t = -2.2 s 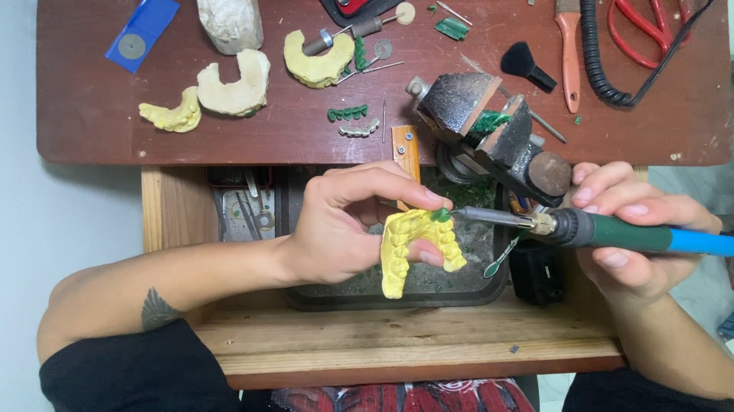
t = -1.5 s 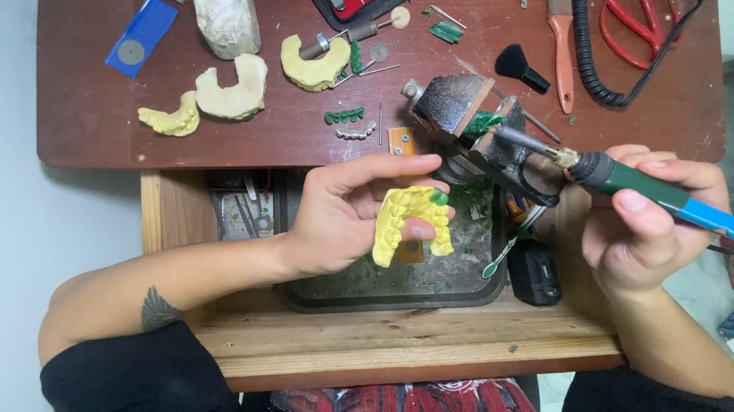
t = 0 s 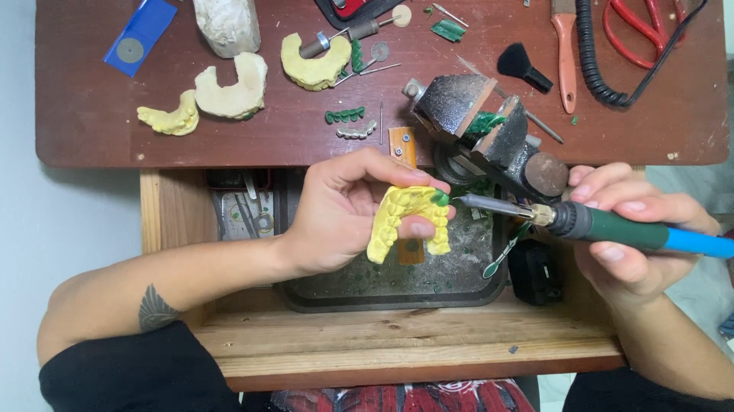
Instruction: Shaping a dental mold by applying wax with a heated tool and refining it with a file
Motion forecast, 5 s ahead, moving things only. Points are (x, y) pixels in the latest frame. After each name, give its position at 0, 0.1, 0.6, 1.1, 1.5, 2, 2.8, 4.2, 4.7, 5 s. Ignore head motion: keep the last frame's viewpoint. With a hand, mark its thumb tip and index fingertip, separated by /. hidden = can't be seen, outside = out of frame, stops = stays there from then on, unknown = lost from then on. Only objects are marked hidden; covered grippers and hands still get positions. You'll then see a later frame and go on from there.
yellow dental mold with green wax: (408, 209) (408, 211) (408, 213) (408, 214) (408, 214) (408, 215) (407, 216) (417, 229) (419, 203) (406, 191)
green and blue soldering iron: (596, 224) (596, 225) (596, 226) (595, 225) (595, 225) (595, 225) (596, 224) (614, 176) stops
left hand: (426, 238)/(422, 187) (425, 238)/(423, 188) (425, 241)/(420, 191) (425, 243)/(421, 192) (424, 243)/(421, 192) (425, 244)/(420, 194) (423, 246)/(422, 196) (411, 246)/(427, 208) (417, 219)/(435, 190) (420, 215)/(433, 172)
right hand: (599, 247)/(625, 214) (594, 248)/(623, 215) (590, 248)/(620, 215) (596, 249)/(623, 215) (595, 247)/(621, 213) (595, 248)/(622, 213) (596, 246)/(623, 211) (617, 195)/(649, 170) stops

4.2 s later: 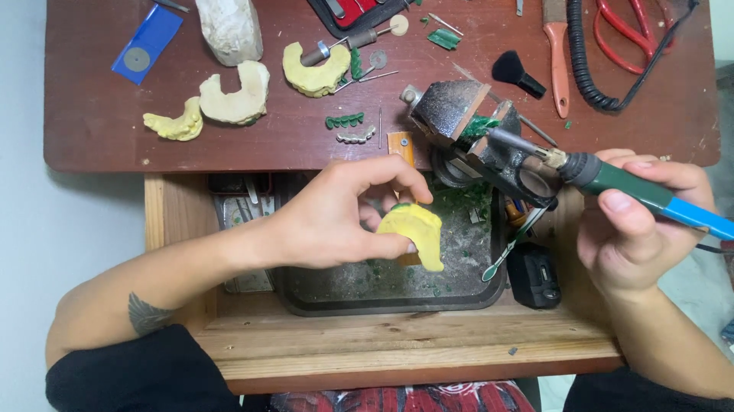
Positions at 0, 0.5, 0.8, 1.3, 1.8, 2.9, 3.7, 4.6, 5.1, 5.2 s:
yellow dental mold with green wax: (415, 229) (416, 203) (404, 192) (416, 200) (433, 223) (437, 229) (438, 231) (437, 226) (416, 196) (416, 201)
green and blue soldering iron: (606, 177) (605, 176) (606, 177) (600, 210) (585, 227) (582, 230) (582, 229) (615, 200) (607, 178) (607, 178)
left hand: (409, 246)/(424, 208) (415, 218)/(432, 191) (417, 215)/(429, 173) (420, 220)/(423, 182) (426, 240)/(426, 211) (426, 244)/(426, 223) (425, 248)/(424, 226) (424, 243)/(421, 218) (419, 214)/(414, 170) (420, 219)/(421, 178)
right hand: (609, 195)/(639, 171) (609, 196)/(640, 171) (610, 195)/(639, 172) (609, 232)/(634, 196) (595, 249)/(610, 211) (587, 253)/(604, 218) (591, 254)/(606, 218) (627, 223)/(646, 190) (614, 196)/(644, 176) (614, 195)/(643, 176)

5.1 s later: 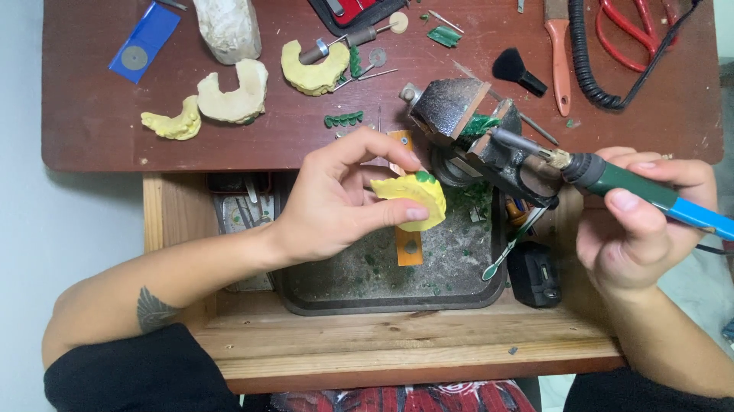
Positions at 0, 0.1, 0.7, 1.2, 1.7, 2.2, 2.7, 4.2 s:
yellow dental mold with green wax: (415, 196) (415, 201) (424, 183) (433, 210) (436, 217) stops
green and blue soldering iron: (608, 177) (608, 177) (607, 177) (586, 223) stops
left hand: (417, 215)/(413, 169) (419, 219)/(420, 178) (412, 197)/(414, 176) (421, 220)/(418, 199) (421, 224)/(417, 212) (421, 225)/(417, 213) (422, 226)/(418, 216) (417, 227)/(416, 225)
right hand: (615, 195)/(646, 175) (615, 195)/(645, 175) (616, 196)/(645, 175) (592, 244)/(612, 209) (586, 247)/(606, 212) (586, 247)/(610, 214) (589, 250)/(609, 214) (595, 252)/(607, 215)

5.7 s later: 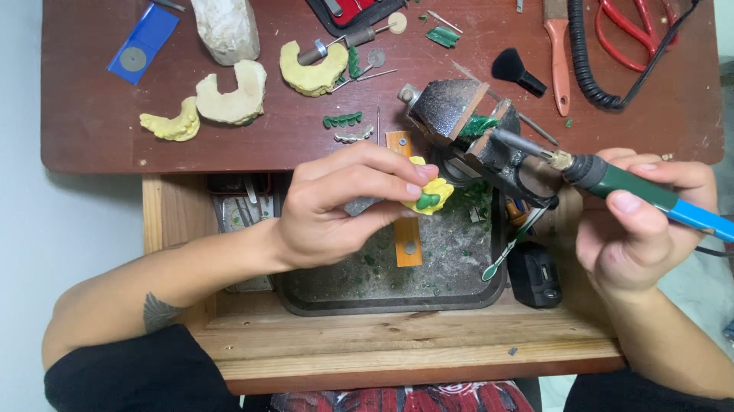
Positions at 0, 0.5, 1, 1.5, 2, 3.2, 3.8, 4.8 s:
yellow dental mold with green wax: (430, 195) (424, 195) (424, 204) (426, 210) (427, 212) (426, 215) (428, 217) (430, 233)
green and blue soldering iron: (608, 179) (607, 179) (603, 208) (584, 233) (584, 233) (586, 232) (586, 233) (584, 250)
left hand: (420, 209)/(418, 196) (408, 201)/(422, 211) (412, 213)/(417, 221) (413, 222)/(420, 229) (413, 222)/(421, 231) (411, 231)/(421, 237) (412, 237)/(422, 243) (401, 249)/(419, 266)
right hand: (617, 197)/(646, 177) (616, 195)/(643, 177) (615, 229)/(637, 196) (592, 255)/(610, 221) (589, 257)/(606, 220) (596, 255)/(609, 217) (596, 256)/(610, 221) (594, 270)/(603, 234)

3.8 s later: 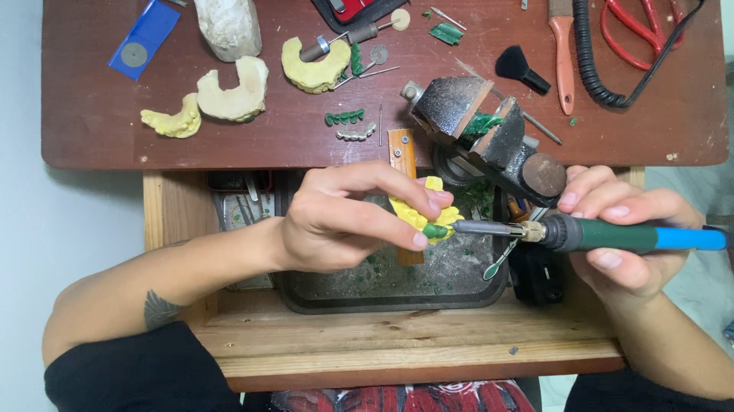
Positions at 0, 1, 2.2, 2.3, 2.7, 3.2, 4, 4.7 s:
yellow dental mold with green wax: (430, 216) (432, 232) (433, 235) (433, 236) (433, 237) (433, 237) (431, 218) (416, 224)
green and blue soldering iron: (589, 233) (588, 250) (588, 249) (588, 250) (589, 249) (589, 251) (645, 206) (725, 155)
left hand: (414, 237)/(424, 243) (404, 248)/(421, 266) (403, 249)/(422, 270) (402, 249)/(421, 270) (404, 251)/(421, 270) (403, 252)/(421, 271) (419, 231)/(411, 207) (405, 218)/(402, 194)
right hand: (600, 256)/(614, 221) (597, 270)/(607, 235) (597, 270)/(607, 232) (598, 271)/(606, 234) (595, 270)/(605, 232) (593, 271)/(603, 235) (669, 230)/(665, 191) outside/(730, 166)

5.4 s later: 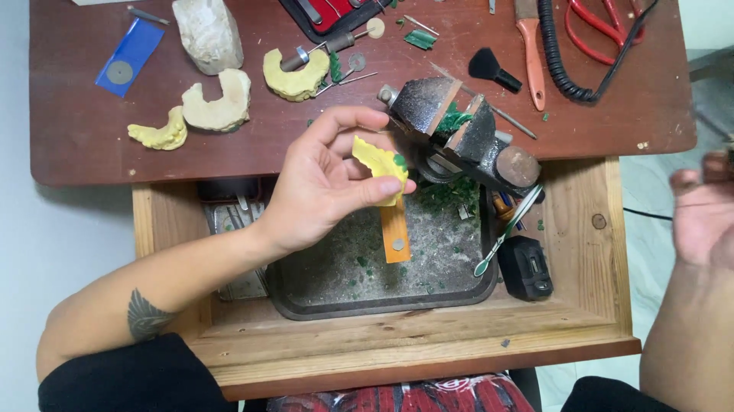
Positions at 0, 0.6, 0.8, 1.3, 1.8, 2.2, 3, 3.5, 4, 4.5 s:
yellow dental mold with green wax: (382, 167) (416, 144) (417, 144) (414, 145) (415, 148) (412, 151) (418, 148) stops
green and blue soldering iron: (728, 160) (592, 168) (590, 168) (588, 164) (587, 165) (592, 172) (576, 187) stops
left hand: (394, 188)/(385, 126) (428, 169)/(428, 116) (423, 162)/(428, 111) (419, 160)/(421, 124) (421, 164)/(417, 133) (424, 170)/(419, 126) (420, 165)/(426, 121) stops
right hand: outside (593, 184)/(618, 155) (591, 184)/(617, 159) (592, 180)/(618, 156) (592, 183)/(619, 154) (600, 190)/(621, 160) (579, 206)/(595, 172) stops

